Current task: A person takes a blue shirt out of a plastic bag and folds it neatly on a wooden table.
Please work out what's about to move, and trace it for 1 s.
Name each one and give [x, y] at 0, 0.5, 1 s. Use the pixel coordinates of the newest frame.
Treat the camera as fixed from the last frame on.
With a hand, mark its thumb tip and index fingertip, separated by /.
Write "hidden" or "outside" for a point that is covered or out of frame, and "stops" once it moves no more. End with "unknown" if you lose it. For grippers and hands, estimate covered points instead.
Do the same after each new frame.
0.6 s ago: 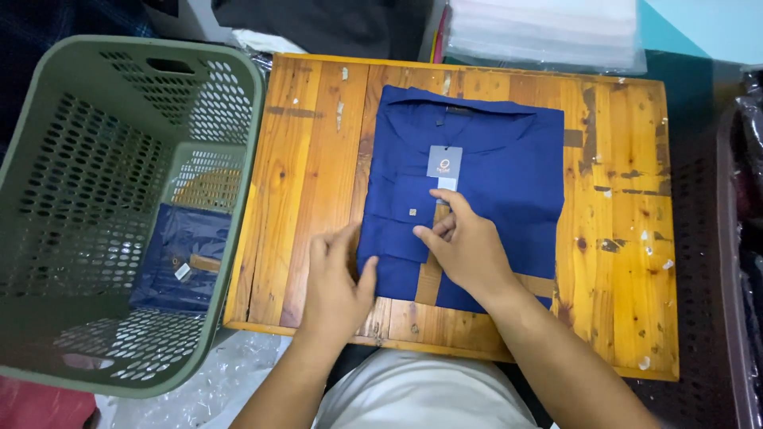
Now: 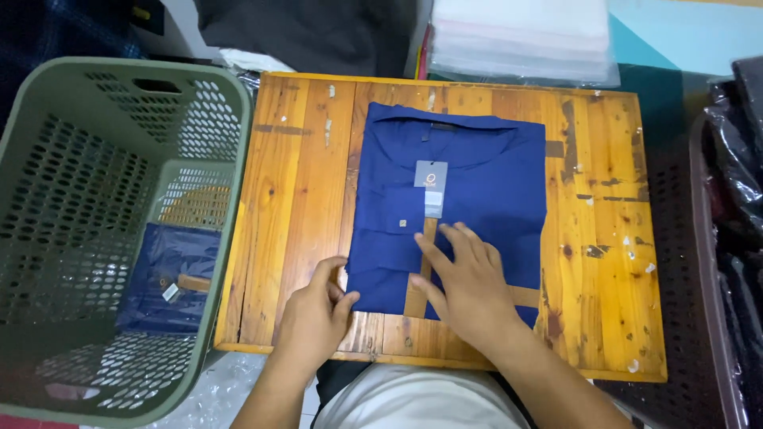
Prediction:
left hand: [352, 296]/[346, 263] [413, 277]/[404, 227] [454, 269]/[443, 214]
right hand: [416, 279]/[421, 238] [461, 263]/[478, 221] [457, 260]/[475, 222]

